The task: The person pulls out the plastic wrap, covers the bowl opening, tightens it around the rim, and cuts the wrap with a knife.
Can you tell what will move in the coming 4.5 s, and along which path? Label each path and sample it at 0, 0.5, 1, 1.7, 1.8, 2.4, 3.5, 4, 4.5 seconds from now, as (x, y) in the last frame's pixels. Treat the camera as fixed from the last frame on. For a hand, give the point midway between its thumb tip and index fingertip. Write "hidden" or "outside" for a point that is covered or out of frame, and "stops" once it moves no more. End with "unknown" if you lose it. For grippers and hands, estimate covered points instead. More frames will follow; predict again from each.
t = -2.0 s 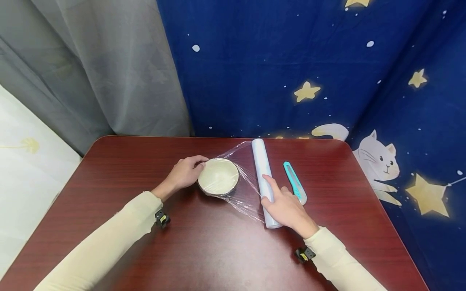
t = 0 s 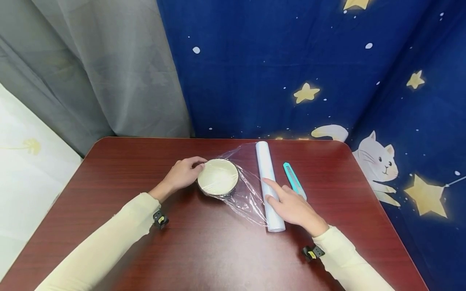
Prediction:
left hand: (201, 163) (199, 162) (192, 164) (201, 162) (202, 161) (206, 157) (210, 157) (213, 156) (222, 150)
right hand: (262, 189) (280, 174) (295, 180) (292, 190) (293, 188) (297, 181) (297, 184) (294, 182) (290, 183)

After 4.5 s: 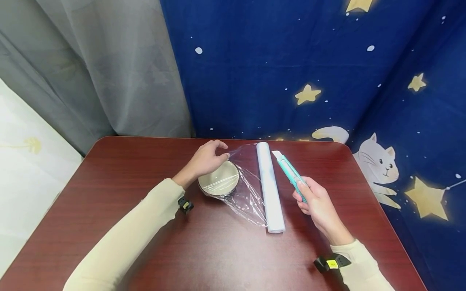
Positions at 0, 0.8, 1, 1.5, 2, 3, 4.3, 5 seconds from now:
teal utility knife: (292, 175) (295, 178) (296, 180) (293, 181) (285, 173) (262, 163) stops
left hand: (223, 151) (240, 144) stops
right hand: (290, 184) (290, 181) (289, 179) (285, 167) (274, 156) (256, 152) (254, 150) (252, 151)

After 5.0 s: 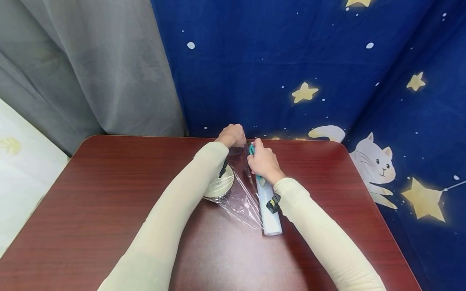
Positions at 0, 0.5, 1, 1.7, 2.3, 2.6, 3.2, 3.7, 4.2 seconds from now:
teal utility knife: (256, 163) (258, 163) (259, 168) (259, 173) (261, 185) (262, 191) (264, 203) (267, 215) (271, 230)
right hand: (248, 151) (251, 153) (251, 153) (251, 159) (251, 170) (251, 177) (252, 191) (254, 201) (256, 216)

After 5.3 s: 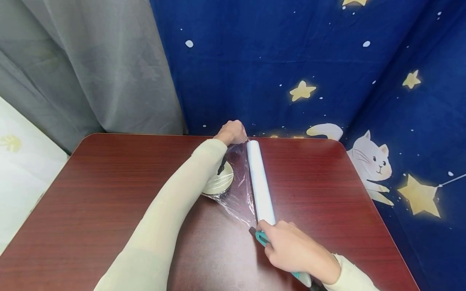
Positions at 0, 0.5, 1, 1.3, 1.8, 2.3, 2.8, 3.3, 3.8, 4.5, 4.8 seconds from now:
teal utility knife: (280, 255) (286, 258) (286, 258) (290, 260) (295, 249) (293, 214) (292, 201) (290, 195) (296, 188) (298, 187) (300, 188)
cream ceramic bowl: (219, 179) (219, 179) (219, 179) (219, 179) (219, 179) (219, 179) (208, 177) stops
left hand: (239, 139) (239, 140) (240, 138) (237, 139) (206, 151) (197, 162) (205, 173) (212, 179) stops
right hand: (262, 242) (263, 243) (263, 243) (267, 246) (281, 238) (290, 198) (289, 187) (289, 187) (294, 181) (297, 178) (299, 178)

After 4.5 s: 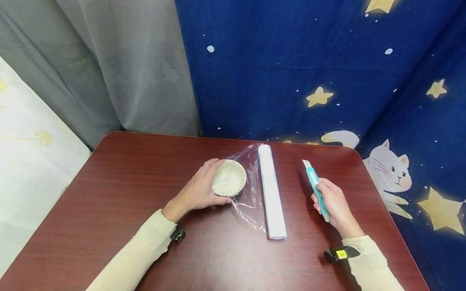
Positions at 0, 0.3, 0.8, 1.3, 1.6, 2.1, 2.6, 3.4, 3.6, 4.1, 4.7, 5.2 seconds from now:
teal utility knife: (317, 192) (319, 193) (324, 194) (325, 196) (320, 194) (319, 199) (317, 197) (307, 194) stops
clear plastic wrap sheet: (249, 184) (249, 184) (249, 184) (249, 184) (249, 184) (249, 184) (249, 184) (249, 184) (249, 184) (249, 180) (245, 176) (245, 176)
right hand: (311, 184) (313, 184) (320, 186) (316, 189) (316, 187) (315, 191) (314, 194) (278, 193) (259, 208) (255, 216) (241, 205) (234, 203)

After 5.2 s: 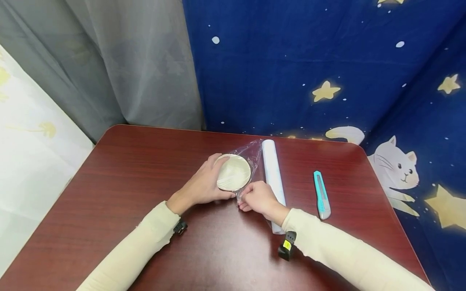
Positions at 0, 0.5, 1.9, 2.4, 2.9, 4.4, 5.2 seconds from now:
clear plastic wrap sheet: (248, 171) (248, 169) (247, 168) (247, 168) (247, 167) (244, 163) (234, 169)
left hand: (228, 177) (228, 177) (227, 176) (227, 176) (227, 176) (221, 169) (219, 172)
right hand: (237, 199) (236, 195) (234, 198) (239, 189) (236, 188) (252, 166) (230, 147)

